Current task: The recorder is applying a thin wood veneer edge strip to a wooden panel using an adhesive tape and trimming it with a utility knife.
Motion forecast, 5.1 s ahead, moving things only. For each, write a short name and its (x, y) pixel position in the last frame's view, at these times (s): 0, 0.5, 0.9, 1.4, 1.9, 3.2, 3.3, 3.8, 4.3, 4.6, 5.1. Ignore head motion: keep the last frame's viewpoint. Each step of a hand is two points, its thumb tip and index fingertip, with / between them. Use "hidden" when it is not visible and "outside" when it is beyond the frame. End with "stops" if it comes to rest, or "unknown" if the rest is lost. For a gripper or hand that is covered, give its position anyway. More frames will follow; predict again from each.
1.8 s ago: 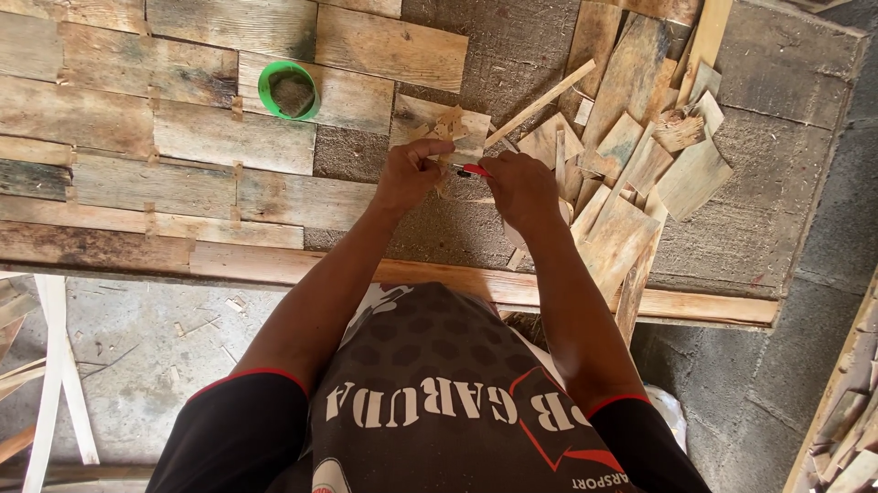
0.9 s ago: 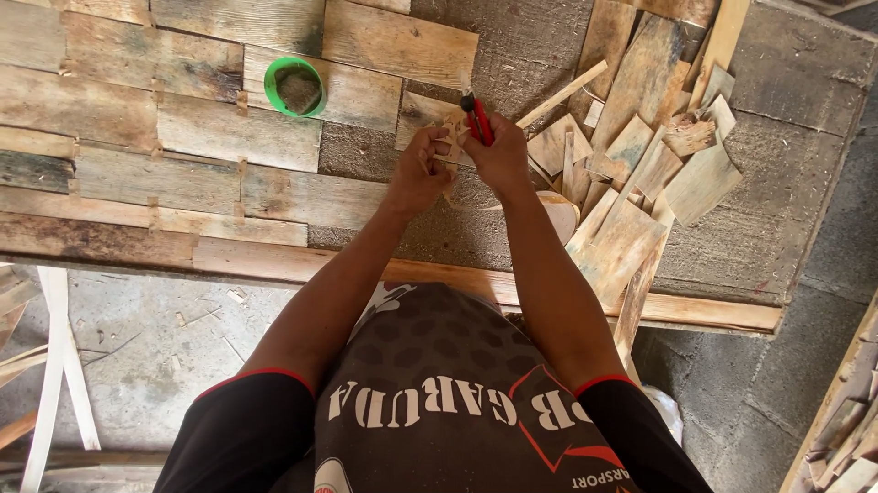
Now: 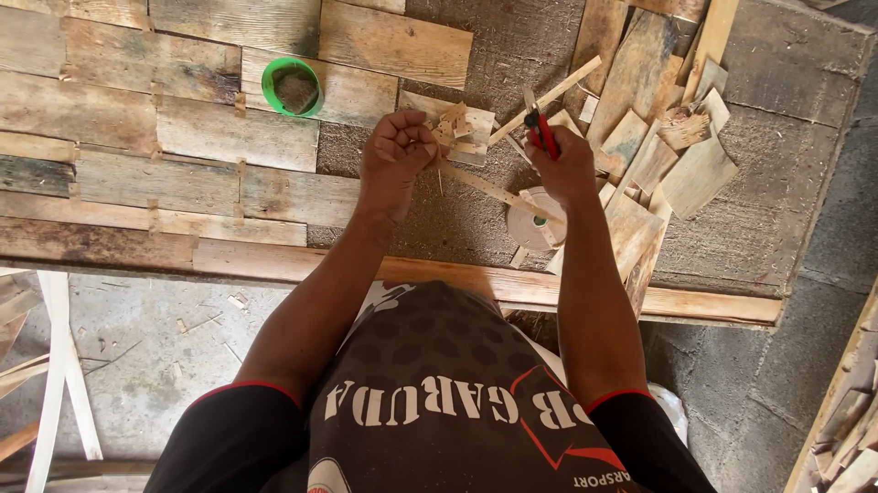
red utility knife: (540, 130) (570, 159) (494, 150) (468, 136) (462, 124) (460, 170) (472, 162) (468, 125) (476, 123) (489, 141) (478, 174)
strip of brown paper tape: (480, 183) (428, 223) (409, 232) (427, 226) (427, 222) stops
left hand: (431, 146)/(423, 117) (355, 122)/(346, 84) (427, 167)/(411, 120) (431, 147)/(438, 140) (439, 186)/(449, 170) (441, 177)/(448, 143) (442, 179)/(446, 146) (445, 183)/(442, 159) (436, 171)/(436, 161) (435, 170)/(432, 148) (439, 172)/(443, 145)
right hand: (528, 147)/(533, 141) (555, 175)/(560, 170) (471, 175)/(478, 150) (449, 158)/(456, 146) (450, 146)/(457, 138) (481, 180)/(481, 175) (487, 175)/(488, 172) (451, 148)/(454, 135) (467, 140)/(469, 130) (484, 152)/(486, 146) (490, 184)/(480, 165)

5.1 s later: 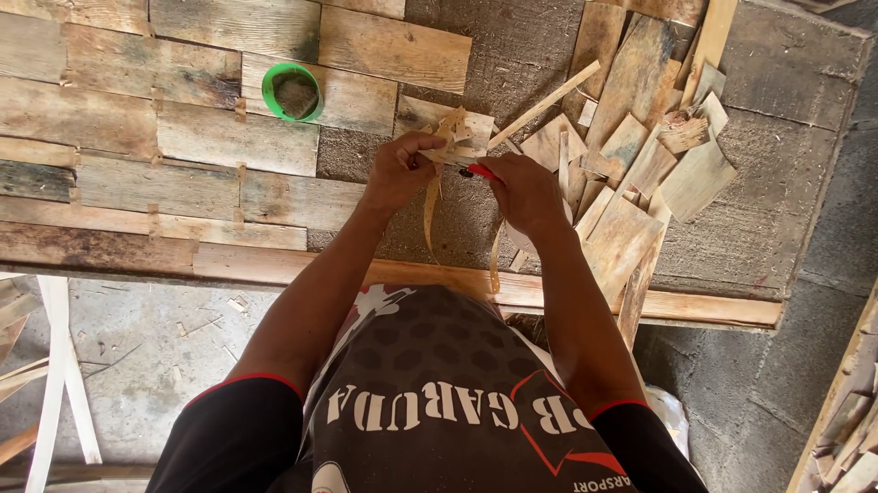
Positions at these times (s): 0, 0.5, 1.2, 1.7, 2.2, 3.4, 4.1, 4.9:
red utility knife: (477, 170) (474, 166) (483, 140) (475, 112) (489, 123) (471, 168) (481, 137) (477, 124)
strip of brown paper tape: (429, 212) (427, 211) (429, 212) (433, 215) (436, 212) (452, 194) (451, 185) (445, 189)
left hand: (438, 167)/(443, 141) (439, 170)/(446, 142) (439, 174)/(443, 146) (439, 171)/(442, 165) (440, 171)/(435, 150) (444, 166)/(450, 141) (445, 171)/(445, 152) (431, 174)/(429, 173)
right hand: (489, 180)/(480, 160) (484, 176)/(479, 158) (476, 154)/(483, 147) (463, 129)/(466, 119) (481, 136)/(484, 127) (481, 176)/(477, 162) (474, 154)/(480, 150) (466, 144)/(466, 144)

